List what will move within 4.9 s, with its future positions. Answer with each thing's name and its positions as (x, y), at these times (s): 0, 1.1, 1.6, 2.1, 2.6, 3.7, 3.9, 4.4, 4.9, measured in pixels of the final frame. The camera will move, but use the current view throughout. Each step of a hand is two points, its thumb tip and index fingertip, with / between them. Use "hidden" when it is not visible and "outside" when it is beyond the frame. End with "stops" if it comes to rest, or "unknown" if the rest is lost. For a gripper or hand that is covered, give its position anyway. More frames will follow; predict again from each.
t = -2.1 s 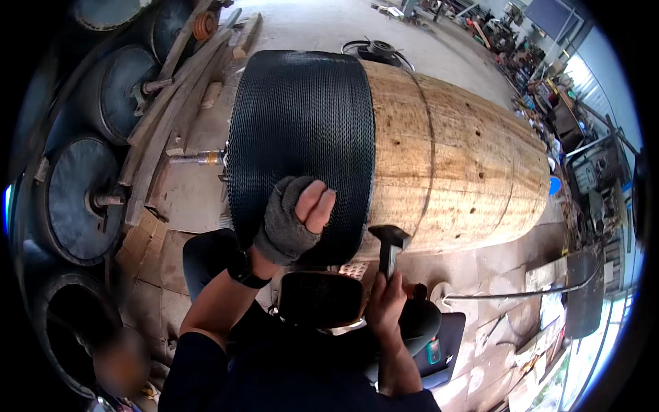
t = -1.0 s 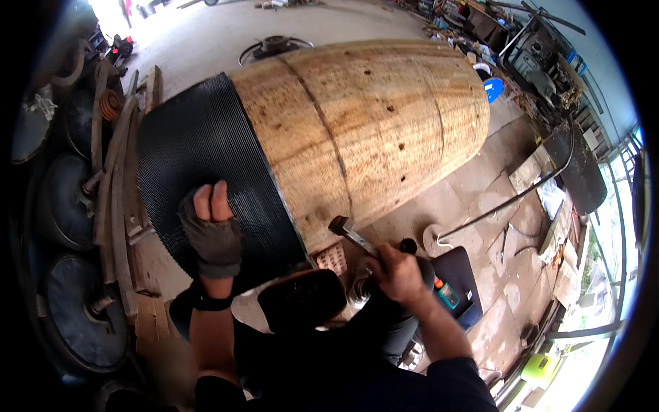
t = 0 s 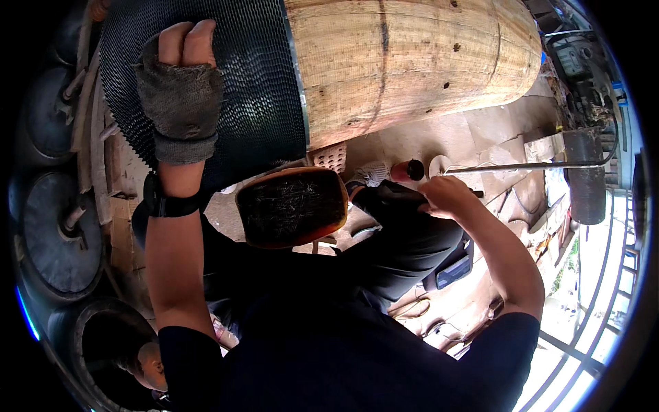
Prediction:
hammer with wooden handle: (410, 194) (406, 202) (404, 192) (403, 194) (403, 196) (396, 194) (392, 197) (385, 195) (381, 194)
large wooden drum partly wrapped in black toothed strip: (327, 62) (324, 70) (308, 83) (337, 77) (309, 82) (320, 92) (330, 89) (352, 75) (375, 66)
left hand: (205, 35)/(210, 20) (212, 28)/(215, 16) (210, 35)/(213, 22) (223, 17)/(224, 9) (230, 34)/(223, 27) (219, 36)/(216, 30) (222, 31)/(222, 19) (214, 24)/(216, 13) (212, 26)/(214, 13)
right hand: (426, 205)/(429, 199) (431, 212)/(425, 208) (428, 206)/(424, 202) (423, 209)/(419, 205) (424, 202)/(421, 200) (413, 199)/(412, 198) (410, 201)/(409, 200) (401, 200)/(401, 197) (392, 202)/(394, 195)

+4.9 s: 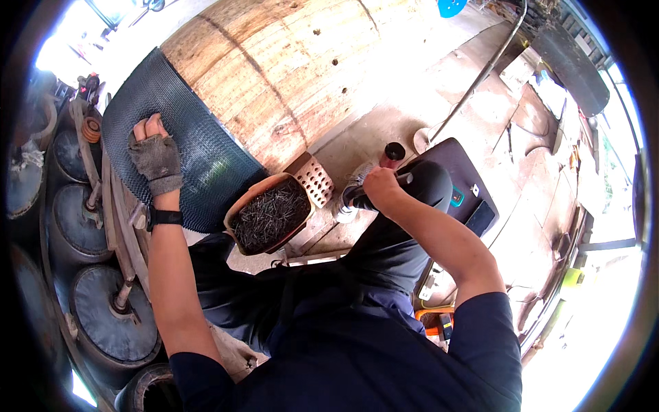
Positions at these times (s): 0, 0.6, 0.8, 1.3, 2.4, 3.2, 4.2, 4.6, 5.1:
hammer with wooden handle: (359, 190) (353, 195) (355, 200) hidden hidden hidden hidden hidden (382, 128)
large wooden drum partly wrapped in black toothed strip: (270, 91) (266, 95) (264, 98) (265, 97) (266, 90) (263, 92) (268, 84) (267, 82) (255, 83)
right hand: (372, 191)/(372, 185) (360, 203)/(361, 202) (363, 207)/(364, 202) (363, 208)/(358, 201) (357, 205)/(358, 198) (355, 203)/(357, 195) (353, 202)/(355, 196) (359, 199)/(360, 191) (403, 130)/(400, 127)

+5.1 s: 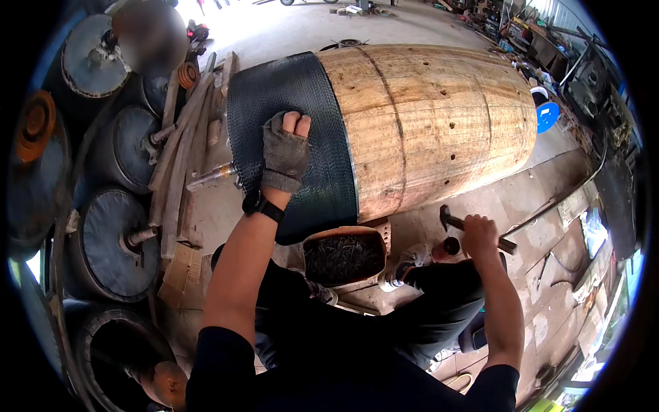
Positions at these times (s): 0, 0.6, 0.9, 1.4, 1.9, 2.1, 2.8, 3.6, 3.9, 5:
hammer with wooden handle: (456, 222) (453, 203) (428, 208) (394, 204) (387, 199) (390, 199) (397, 202) (404, 198) (396, 198) (424, 213)
left hand: (300, 130)/(306, 117) (293, 130)/(302, 113) (314, 135)/(322, 117) (353, 186)/(359, 157) (359, 184)/(355, 143) (363, 184)/(352, 143) (363, 180)/(354, 140) (370, 272)/(368, 259) (369, 272)/(366, 269) (316, 168)/(319, 156)
right hand: (472, 231)/(470, 228) (441, 231)/(453, 226) (423, 236)/(429, 233) (398, 234)/(401, 228) (390, 225)/(396, 216) (393, 224)/(399, 217) (396, 224)/(400, 216) (404, 223)/(404, 228) (398, 222)/(401, 229) (408, 231)/(407, 235)

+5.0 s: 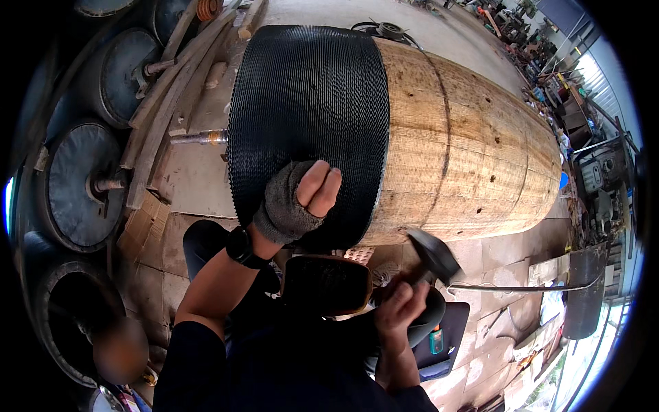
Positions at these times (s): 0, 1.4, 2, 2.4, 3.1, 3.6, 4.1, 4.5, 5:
hammer with wooden handle: (426, 267) (429, 286) (394, 242) (397, 238) (401, 233) (429, 253) (412, 242) (434, 264) (421, 245)
large wooden drum partly wrapped in black toothed strip: (399, 140) (397, 152) (405, 166) stops
left hand: (327, 178)/(339, 170) (325, 151)/(345, 138) (368, 227)/(391, 209) (373, 224)/(392, 194) (379, 223)/(392, 186) (351, 302)/(352, 291) (353, 306)/(355, 296) (363, 303)/(361, 298) (337, 195)/(352, 190)
right hand: (404, 281)/(399, 281) (400, 271)/(404, 267) (382, 269)/(392, 266) (389, 267)/(395, 261) (399, 267)/(399, 268) (404, 268)/(399, 269) (404, 270)/(394, 273) (417, 283)/(409, 280) (403, 271)/(403, 271)

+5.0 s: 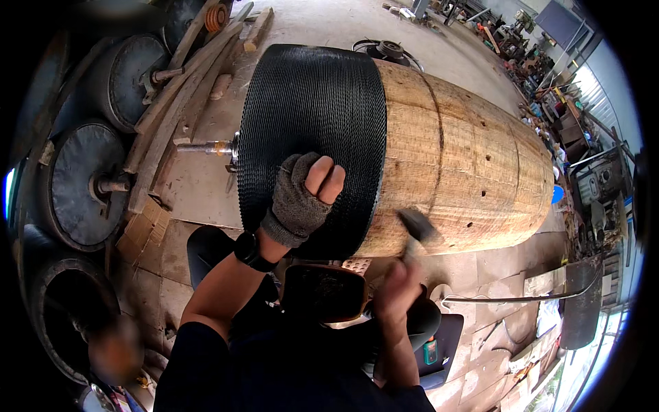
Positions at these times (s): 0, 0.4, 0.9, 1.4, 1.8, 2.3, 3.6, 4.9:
hammer with wooden handle: (415, 238) (401, 230) (427, 265) (398, 236) (393, 249) (392, 245) (390, 241) (389, 239)
large wooden drum partly wrapped in black toothed strip: (397, 157) (399, 155) (401, 156) (400, 174) stops
left hand: (330, 180)/(344, 169) (332, 175)/(346, 163) (331, 172)/(349, 155) (319, 153)/(338, 133) (364, 228)/(383, 213) (370, 227)/(390, 198) (341, 307)/(337, 301) (354, 291)/(352, 282)
right hand: (397, 264)/(397, 266) (394, 262)/(393, 266) (402, 272)/(398, 278) (387, 263)/(392, 265) (385, 275)/(387, 280) (384, 274)/(387, 273) stops

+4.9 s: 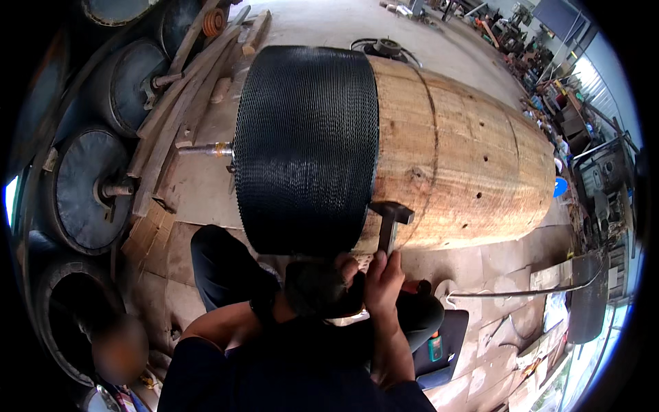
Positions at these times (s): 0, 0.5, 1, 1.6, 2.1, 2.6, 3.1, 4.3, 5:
hammer with wooden handle: (389, 224) (431, 264) (407, 234) (430, 288) (396, 241) (394, 234) (400, 236) (439, 270) (457, 300)
large wooden drum partly wrapped in black toothed strip: (394, 154) (398, 152) (397, 153) (395, 160) (397, 167) (401, 172) (399, 167) stops
left hand: (353, 279)/(351, 269) (333, 174)/(347, 165) (332, 170)/(344, 159) (324, 158)/(343, 142) (363, 214)/(385, 195) (374, 212)/(389, 181) (378, 210)/(389, 174) (347, 304)/(343, 298) (358, 291)/(359, 278)
right hand: (384, 257)/(385, 259) (405, 277)/(399, 277) (395, 259)/(399, 262) (398, 267)/(395, 266) (383, 268)/(392, 268) (381, 265)/(393, 259) (387, 262)/(398, 258) (411, 275)/(404, 273) (429, 289)/(417, 280)

